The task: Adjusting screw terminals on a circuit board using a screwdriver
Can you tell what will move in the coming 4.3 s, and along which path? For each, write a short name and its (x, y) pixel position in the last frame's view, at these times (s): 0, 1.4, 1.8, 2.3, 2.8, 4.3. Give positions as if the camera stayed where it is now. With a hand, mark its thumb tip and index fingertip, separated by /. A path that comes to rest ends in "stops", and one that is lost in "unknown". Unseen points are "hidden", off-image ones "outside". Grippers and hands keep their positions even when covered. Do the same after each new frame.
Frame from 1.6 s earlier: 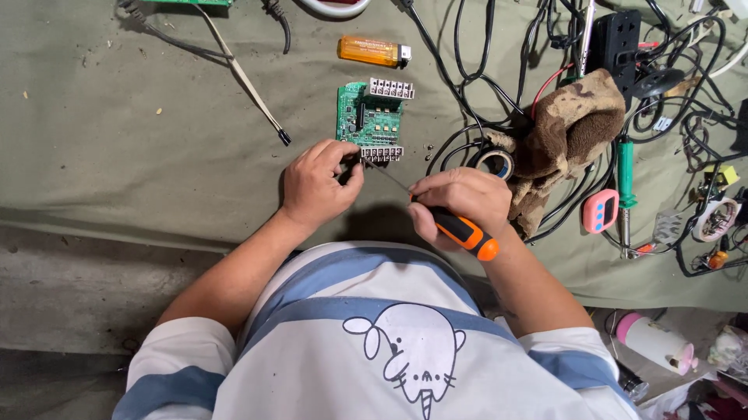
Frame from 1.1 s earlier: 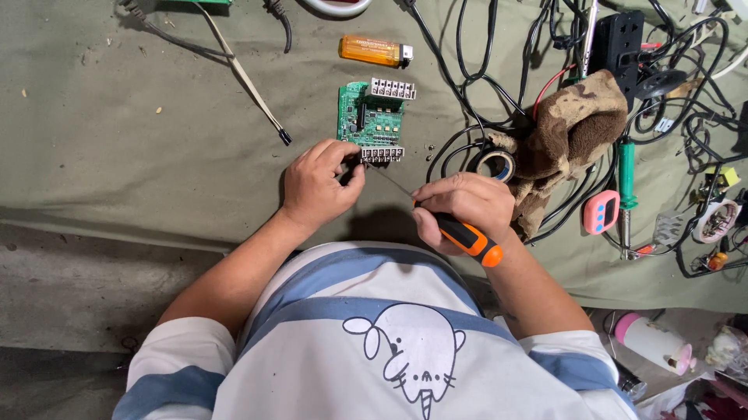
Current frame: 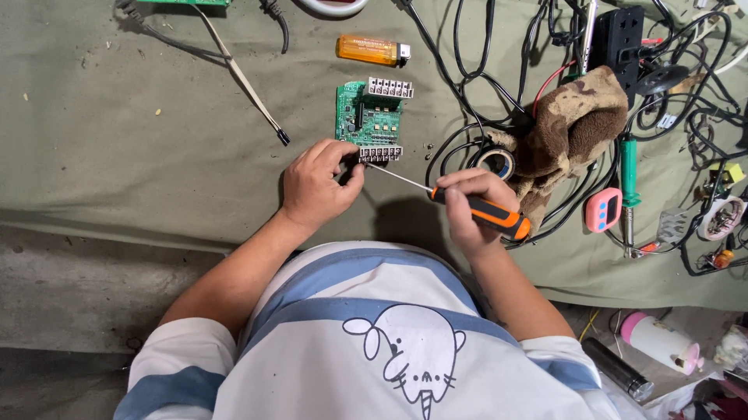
orange and black screwdriver: (458, 201) (438, 228) (441, 225) (444, 218) (442, 230) (453, 212)
right hand: (447, 188)/(450, 196) (417, 213)/(424, 219) (424, 209)/(427, 215) (427, 202)/(429, 210) (423, 216)/(428, 221) (441, 196)/(442, 203)

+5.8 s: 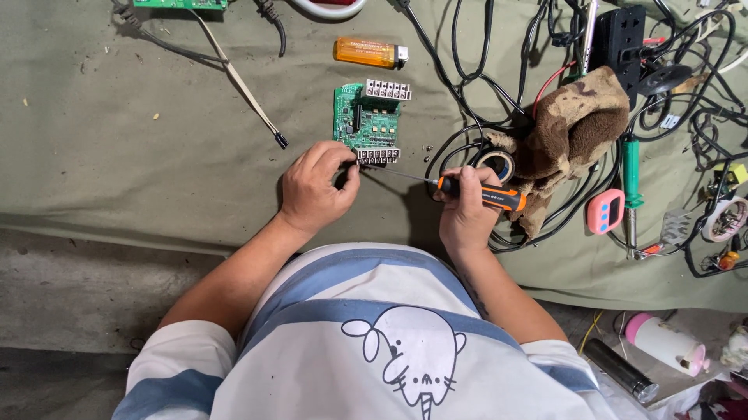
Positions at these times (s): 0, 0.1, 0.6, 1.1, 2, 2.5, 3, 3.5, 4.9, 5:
orange and black screwdriver: (458, 188) (454, 187) (461, 204) (452, 213) (439, 228) (460, 210) (456, 206) (456, 211) (461, 222) (461, 220)
left hand: (350, 169)/(352, 162) (351, 169)/(351, 161) (352, 168)/(352, 160) (352, 166)/(352, 160) (353, 165)/(352, 155) (356, 164)/(353, 151) (349, 166)/(360, 148) (350, 162)/(350, 154) (358, 191)/(369, 182) (359, 193)/(374, 179)
right hand: (467, 166)/(464, 180) (463, 168)/(460, 183) (465, 188)/(466, 198) (447, 200)/(450, 210) (429, 213)/(429, 218) (472, 189)/(467, 204) (466, 188)/(461, 197) (465, 195)/(461, 203) (477, 213)/(469, 214) (475, 211)/(465, 213)

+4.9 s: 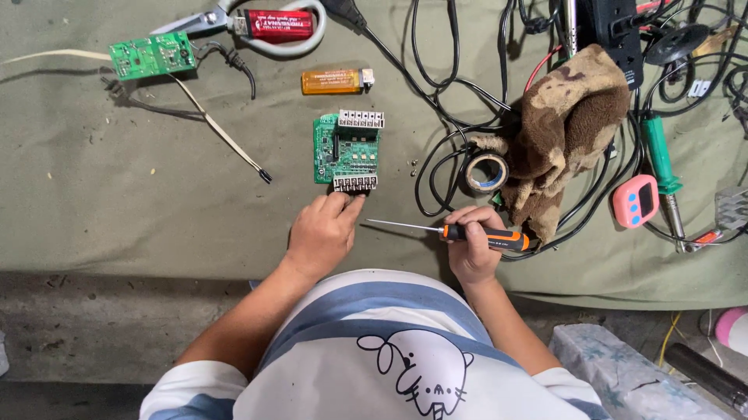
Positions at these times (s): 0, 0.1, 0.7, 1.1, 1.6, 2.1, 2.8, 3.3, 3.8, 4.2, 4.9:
orange and black screwdriver: (458, 233) (457, 231) (462, 222) (448, 229) (441, 226) (438, 227) (426, 252) (437, 245) (442, 211) (442, 207) (442, 204)
left hand: (349, 214)/(358, 204) (350, 216)/(363, 201) (340, 211)/(342, 207) (332, 218)/(324, 213) (334, 221)/(324, 215) (334, 221)/(324, 216) (338, 220)/(328, 220) (339, 219)/(330, 200) (339, 199)/(324, 180) (340, 197)/(325, 178) (333, 194)/(325, 180)
right hand: (473, 222)/(466, 224) (469, 221)/(462, 224) (470, 218)/(467, 217) (457, 223)/(455, 224) (450, 219)/(450, 219) (441, 221)/(445, 221) (409, 237)/(420, 248) (423, 233)/(430, 241) (454, 195)/(457, 207) (457, 187)/(457, 200) (459, 184)/(457, 198)

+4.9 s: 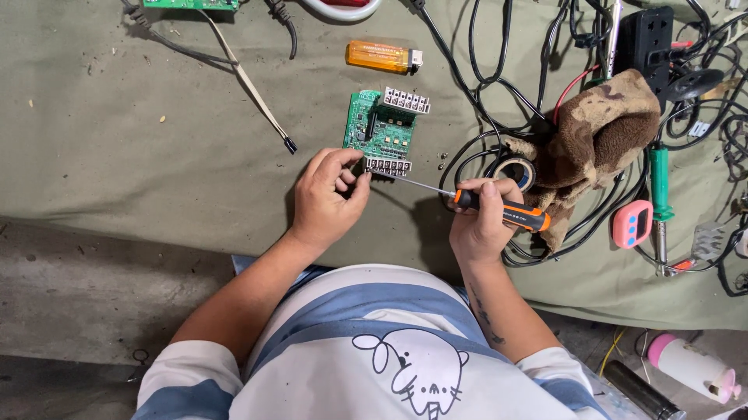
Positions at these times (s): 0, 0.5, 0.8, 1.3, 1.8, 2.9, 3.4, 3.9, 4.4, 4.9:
orange and black screwdriver: (470, 201) (470, 204) (472, 208) (461, 230) (414, 190) (470, 239) (501, 250) (488, 247) (477, 268) (438, 284)
green circuit board with terminal blocks: (383, 131) (383, 130) (383, 129) (382, 130) (391, 122) (399, 118) stops
left hand: (363, 174)/(359, 158) (361, 175)/(360, 158) (361, 174)/(361, 160) (360, 175)/(361, 163) (361, 177)/(366, 162) (377, 176)/(382, 165) (365, 178)/(370, 175) (357, 182)/(359, 177) (333, 178)/(344, 173) (331, 181)/(342, 177)
right hand: (491, 183)/(485, 196) (489, 185)/(483, 199) (491, 195)/(487, 208) (449, 212)/(455, 230) (373, 179)/(385, 180) (461, 250)/(470, 229) (505, 258)/(501, 243) (485, 255)/(486, 240) (492, 302)/(484, 273) (437, 320)/(444, 292)

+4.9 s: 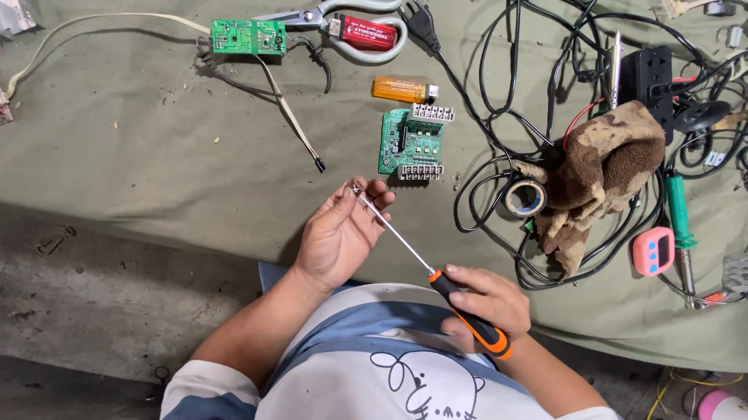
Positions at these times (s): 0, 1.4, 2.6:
orange and black screwdriver: (448, 291) (475, 275) (482, 277)
small terminal screw: (354, 188) (368, 200) (372, 202)
left hand: (352, 191)/(362, 188) (366, 202)/(372, 197) (368, 207)/(370, 201)
right hand: (446, 325)/(453, 298) (493, 295)/(486, 279) (502, 295)/(493, 280)

